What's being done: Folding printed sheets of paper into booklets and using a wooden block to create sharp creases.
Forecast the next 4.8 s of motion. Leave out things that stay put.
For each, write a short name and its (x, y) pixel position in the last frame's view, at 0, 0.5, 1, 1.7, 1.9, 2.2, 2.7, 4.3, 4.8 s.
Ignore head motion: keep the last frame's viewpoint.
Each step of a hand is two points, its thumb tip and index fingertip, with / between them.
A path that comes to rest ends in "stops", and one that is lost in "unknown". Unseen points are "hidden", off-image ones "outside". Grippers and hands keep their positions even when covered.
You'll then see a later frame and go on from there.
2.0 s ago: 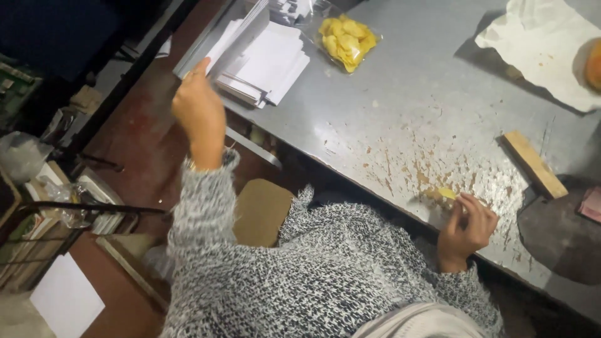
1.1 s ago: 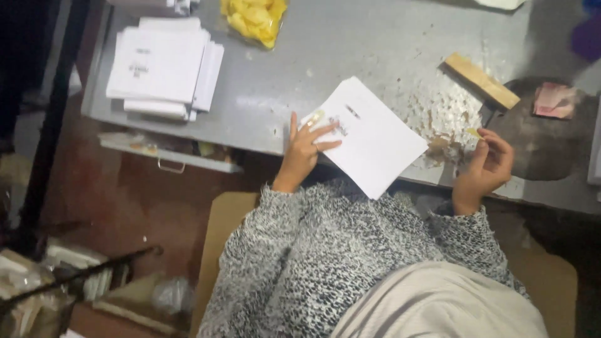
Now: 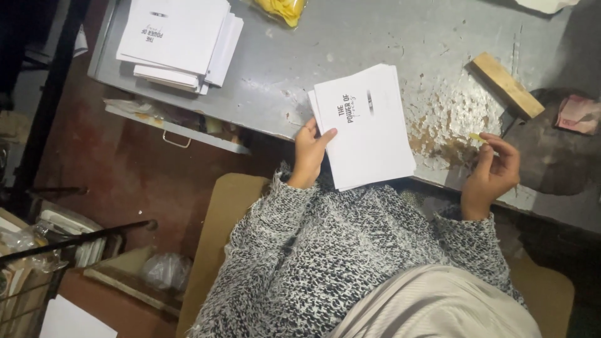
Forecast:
stack of printed sheets with title page: (362, 127) (355, 82) (347, 119) (321, 130) (320, 119) (331, 62) (356, 127) (318, 88) (318, 88)
left hand: (335, 130)/(327, 114) (322, 109)/(313, 94) (317, 118)/(318, 104) (287, 130)/(295, 111) (297, 124)/(302, 114) (308, 115)/(324, 97) (351, 172)/(356, 169) (311, 118)/(281, 97) (296, 103)/(289, 92)
right hand: (490, 141)/(488, 138) (489, 142)/(488, 138) (489, 140)/(487, 137) (485, 139)/(484, 137) (483, 141)/(483, 137) (484, 141)/(483, 138) (484, 144)/(484, 139) (419, 238)/(442, 238) (421, 267)/(401, 247)

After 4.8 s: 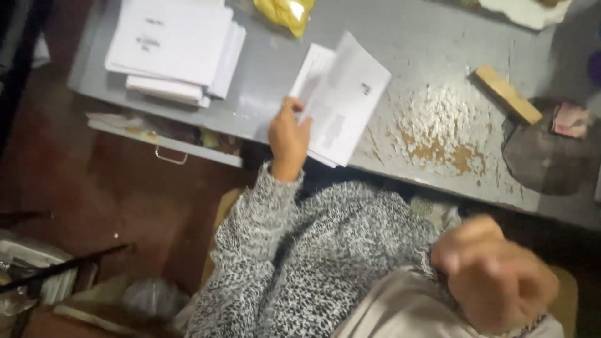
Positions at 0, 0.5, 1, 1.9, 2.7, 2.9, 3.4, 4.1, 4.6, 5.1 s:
folded printed text sheet: (347, 99) (458, 141) (445, 138) (441, 156) (433, 169) (429, 160) (431, 158) (441, 154) (435, 151) (434, 151)
left hand: (308, 118)/(303, 106) (407, 220)/(404, 222) (378, 205)/(377, 198) (434, 236)/(456, 211) (378, 178)/(372, 181) (385, 185)/(378, 188) (394, 189)/(388, 193) (387, 185)/(383, 183) (383, 185)/(378, 183) (383, 186)/(378, 184)
right hand: (499, 285)/(483, 267) (512, 207)/(498, 144) (434, 220)/(436, 214) (468, 244)/(470, 248) (442, 211)/(439, 225) (447, 204)/(441, 215) (450, 201)/(450, 214) (439, 213)/(450, 187) (438, 207)/(449, 184) (438, 206)/(448, 183)

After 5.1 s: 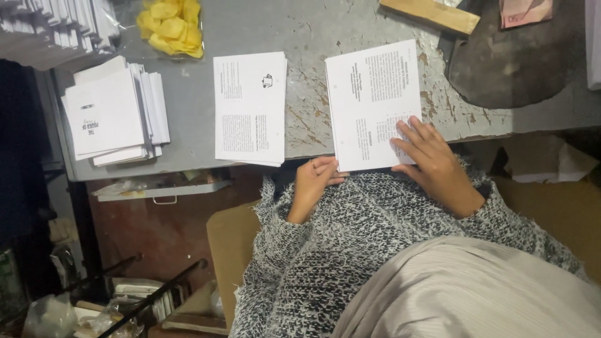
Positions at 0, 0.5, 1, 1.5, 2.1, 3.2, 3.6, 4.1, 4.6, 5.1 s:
folded printed text sheet: (375, 106) (376, 104) (358, 89) (354, 82) (346, 79) (325, 102) (291, 106) stops
printed sheet with small illustration: hidden hidden hidden hidden hidden hidden (250, 106) (249, 103) (362, 111) (354, 110)
wooden block: (430, 14) (430, 14) (430, 14) (415, 3) (404, 84) (455, 70) (469, 54) stops
left hand: (336, 163)/(336, 159) (334, 161)/(336, 157) (343, 117)/(333, 102) (378, 112)/(367, 78) (382, 116)/(364, 79) (356, 112)/(350, 93) (247, 135)/(209, 133) (238, 138)/(213, 136) (358, 191)/(379, 178) (344, 175)/(343, 155)
right hand: (392, 167)/(390, 141) (393, 165)/(390, 139) (382, 145)/(380, 117) (429, 42)/(433, 10) (418, 92)/(406, 66) (462, 88)/(452, 68) (379, 101)/(378, 85) (370, 114)/(373, 89) (377, 144)/(359, 141) (357, 172)/(345, 156)

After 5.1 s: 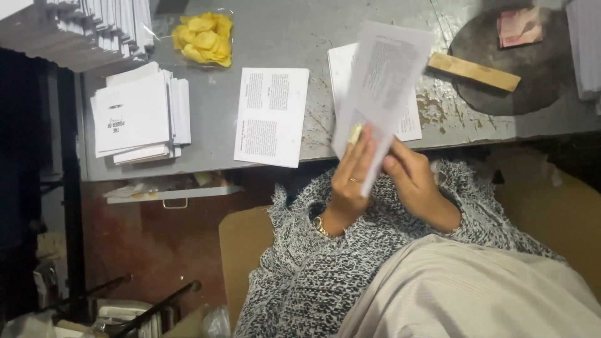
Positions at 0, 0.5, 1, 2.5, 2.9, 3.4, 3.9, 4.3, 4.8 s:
printed sheet with small illustration: (383, 103) (275, 114) (275, 113) hidden hidden hidden hidden hidden hidden
printed sheet with wallet illustration: hidden hidden hidden (276, 113) (352, 112) (354, 94) (372, 90) (349, 80) (366, 85)
left hand: (373, 161)/(375, 140) (257, 144)/(237, 136) (261, 143)/(249, 136) (266, 143)/(247, 140) (346, 186)/(365, 176) (374, 199)/(354, 172) (265, 141)/(233, 138) stops
right hand: (385, 158)/(372, 147) (322, 174)/(307, 156) (306, 169)/(295, 148) (373, 112)/(381, 102) (357, 147)/(364, 162) (399, 125)/(402, 136) (399, 92)/(406, 73) (403, 114)/(405, 111) (395, 158)/(398, 170)

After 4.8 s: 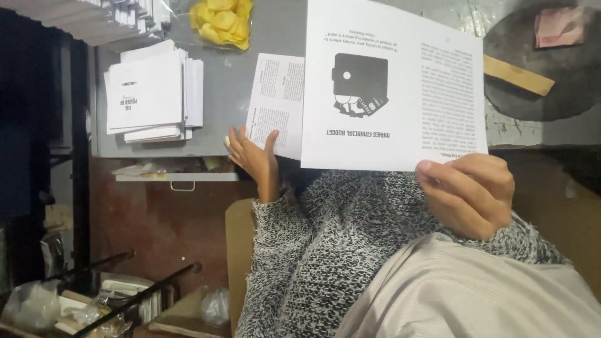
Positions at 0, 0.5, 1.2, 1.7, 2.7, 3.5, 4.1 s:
stack of printed sheets with title page: (277, 105) (277, 105) (277, 105) (277, 105) (277, 105) (377, 115) (381, 102)
printed sheet with wallet illustration: (394, 86) (397, 78) (409, 92) hidden hidden hidden hidden
printed sheet with umbrella illustration: hidden hidden (345, 117) (355, 112) (393, 89) hidden hidden
left hand: (275, 129)/(243, 127) (275, 134)/(240, 130) (333, 173)/(340, 173) (335, 163)/(287, 137) (278, 143)/(256, 142) (362, 172)/(349, 156) (346, 153)/(330, 131)
right hand: (417, 165)/(418, 177) (443, 89)/(458, 79) (372, 146)/(361, 122) (405, 154)/(387, 142) (418, 93)/(426, 91) (407, 141)/(396, 132) (413, 132)/(418, 108)

